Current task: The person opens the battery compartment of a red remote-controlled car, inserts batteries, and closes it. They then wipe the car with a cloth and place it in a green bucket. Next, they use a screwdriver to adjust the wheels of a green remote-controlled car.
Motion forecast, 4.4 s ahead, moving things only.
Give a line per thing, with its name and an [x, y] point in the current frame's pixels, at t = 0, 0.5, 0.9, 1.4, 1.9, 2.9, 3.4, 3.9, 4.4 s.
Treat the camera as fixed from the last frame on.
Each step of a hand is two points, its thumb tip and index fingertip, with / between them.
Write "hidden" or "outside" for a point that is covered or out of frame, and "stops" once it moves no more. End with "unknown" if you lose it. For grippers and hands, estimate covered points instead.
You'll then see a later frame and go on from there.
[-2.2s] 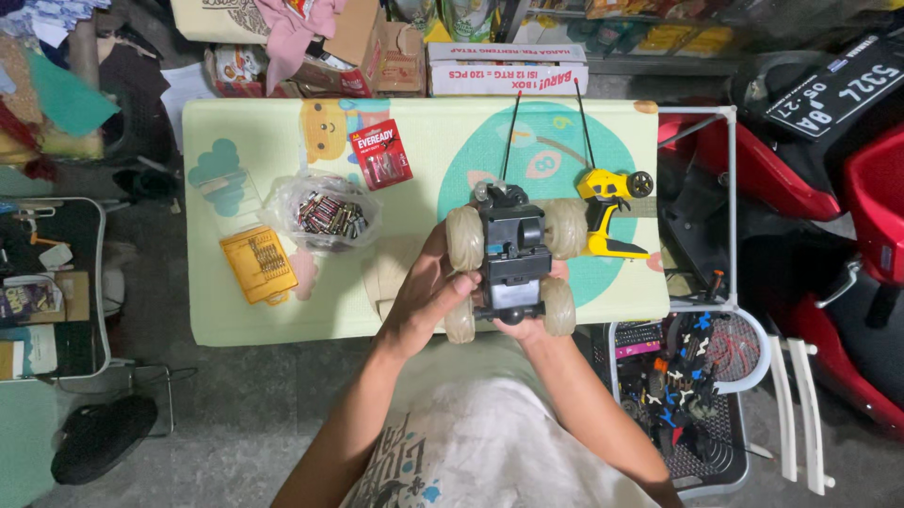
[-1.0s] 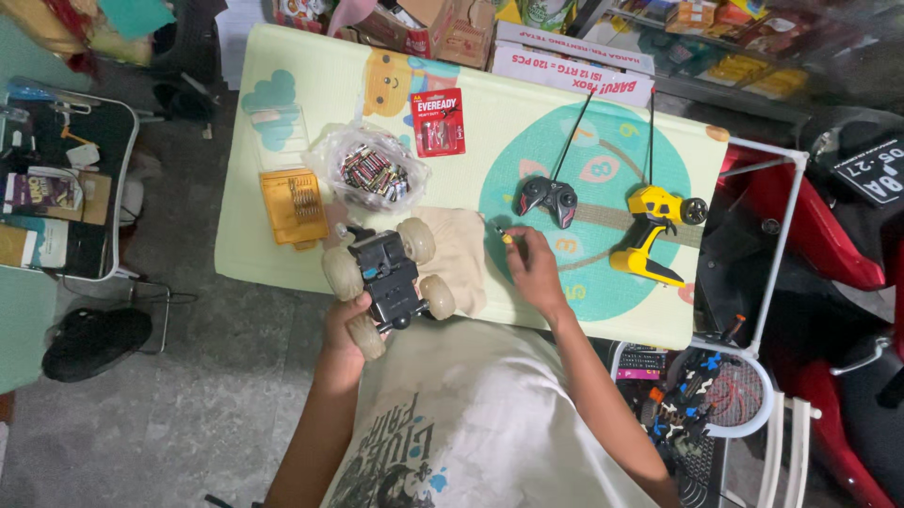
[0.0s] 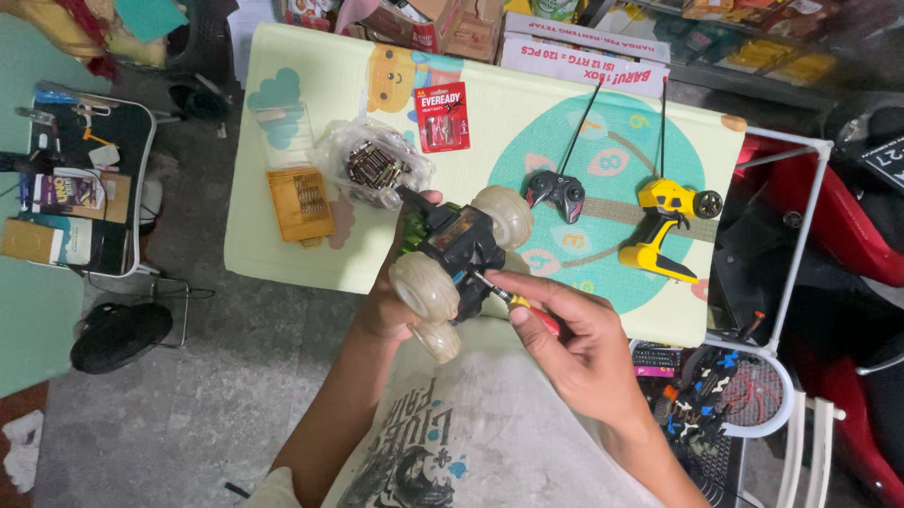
green and black remote-controlled car with translucent wheels: [455, 261] [456, 262] [454, 261] [449, 259] [448, 258] [431, 256] [435, 255] [454, 252] [456, 247]
small red and yellow screwdriver: [518, 302] [519, 300] [519, 300] [516, 306] [518, 306] [523, 261] [525, 243] stops
beige cloth: hidden hidden hidden hidden hidden hidden hidden [503, 239] [556, 320]
left hand: [442, 314]/[434, 192] [435, 319]/[436, 197] [439, 321]/[434, 199] [436, 326]/[432, 205] [436, 323]/[432, 211] [402, 290]/[426, 196] [406, 297]/[432, 187] [460, 303]/[455, 192] [448, 302]/[427, 193]
right hand: [513, 315]/[499, 279] [514, 314]/[499, 278] [514, 313]/[498, 278] [522, 314]/[497, 284] [514, 317]/[498, 278] [513, 245]/[513, 231] [502, 278]/[500, 249] [496, 279]/[498, 255] [546, 313]/[554, 286]

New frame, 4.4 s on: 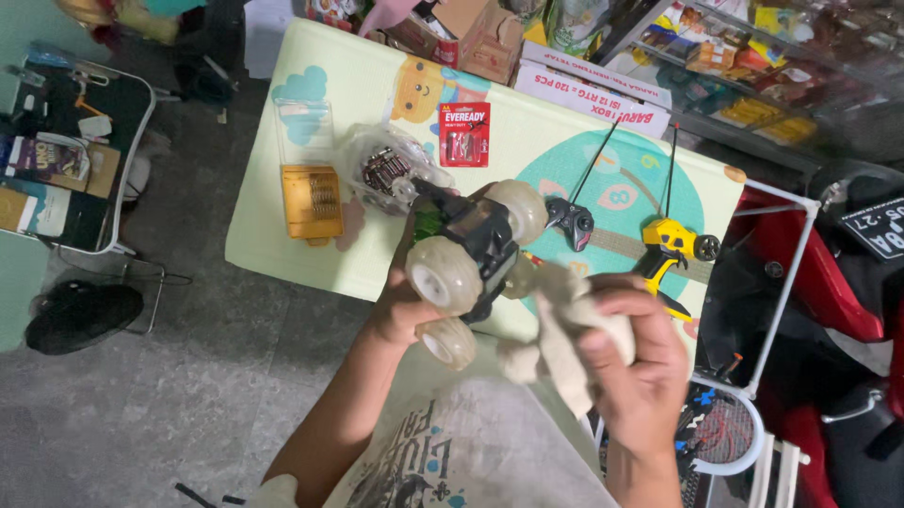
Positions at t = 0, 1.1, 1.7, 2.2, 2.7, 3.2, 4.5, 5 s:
green and black remote-controlled car with translucent wheels: [473, 254] [483, 247] [397, 265] [452, 252] [480, 246] [478, 245] [514, 259] [504, 255]
small red and yellow screwdriver: [533, 258] hidden [521, 252] [566, 285] [540, 307] [537, 309] [567, 324] [548, 314]
beige cloth: [568, 336] [577, 279] [499, 272] stops
left hand: [461, 307]/[450, 198] [460, 284]/[466, 212] [352, 278]/[406, 232] [451, 284]/[438, 204] [497, 295]/[451, 193] [500, 300]/[445, 193] [509, 306]/[501, 215] [492, 301]/[502, 215]
right hand: [562, 327]/[572, 302] [612, 274]/[609, 261] [525, 262]/[525, 244] [564, 299]/[559, 270] [532, 322]/[526, 287] [535, 322]/[524, 287] [544, 322]/[538, 306] [523, 325]/[535, 302]

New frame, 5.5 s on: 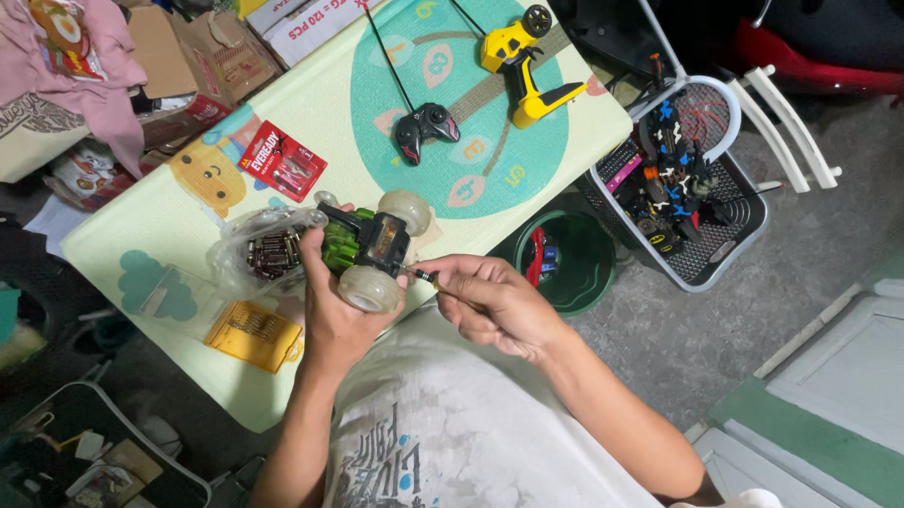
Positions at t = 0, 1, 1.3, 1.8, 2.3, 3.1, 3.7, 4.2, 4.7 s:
small red and yellow screwdriver: [439, 285] [422, 271] [422, 267] [426, 269] [430, 261] [432, 259] [431, 258] [441, 246] [422, 246]
right hand: [449, 279]/[419, 271] [422, 274]/[415, 253] [421, 271]/[415, 246] [421, 274]/[419, 245] [426, 265]/[424, 237] [423, 265]/[419, 239] [422, 268]/[415, 248] [425, 255]/[421, 237] [403, 252]/[407, 248]

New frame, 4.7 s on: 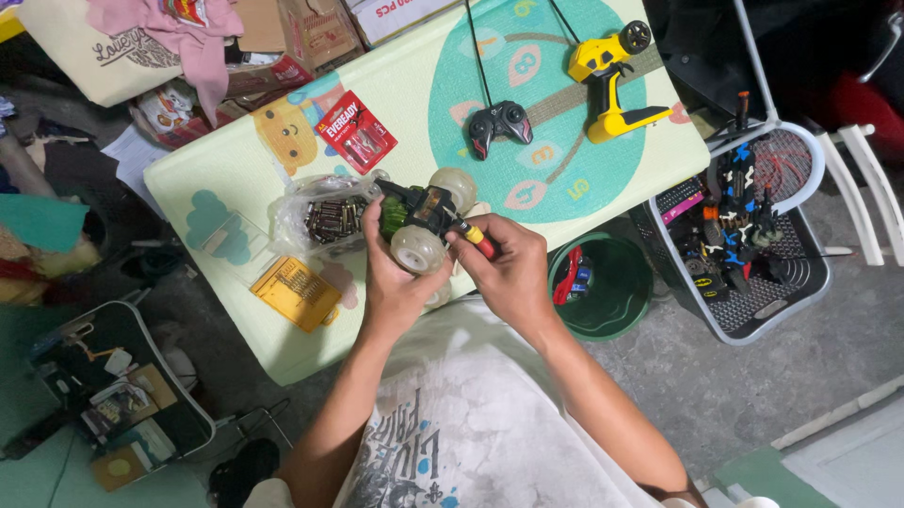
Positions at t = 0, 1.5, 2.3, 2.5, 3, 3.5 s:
green and black remote-controlled car with translucent wheels: [427, 219] [355, 291] [384, 276] [401, 261] [428, 258] [417, 273]
small red and yellow screwdriver: [475, 236] [444, 173] [483, 204] [476, 215] stops
left hand: [450, 261]/[392, 197] [362, 301]/[339, 276] [380, 305]/[374, 260] [395, 293]/[388, 246] [425, 295]/[413, 239] [423, 316]/[381, 246]
right hand: [454, 238]/[458, 235] [440, 180]/[444, 172] [485, 209]/[479, 189] [484, 204]/[482, 184] [448, 290]/[438, 249] [456, 295]/[451, 258]

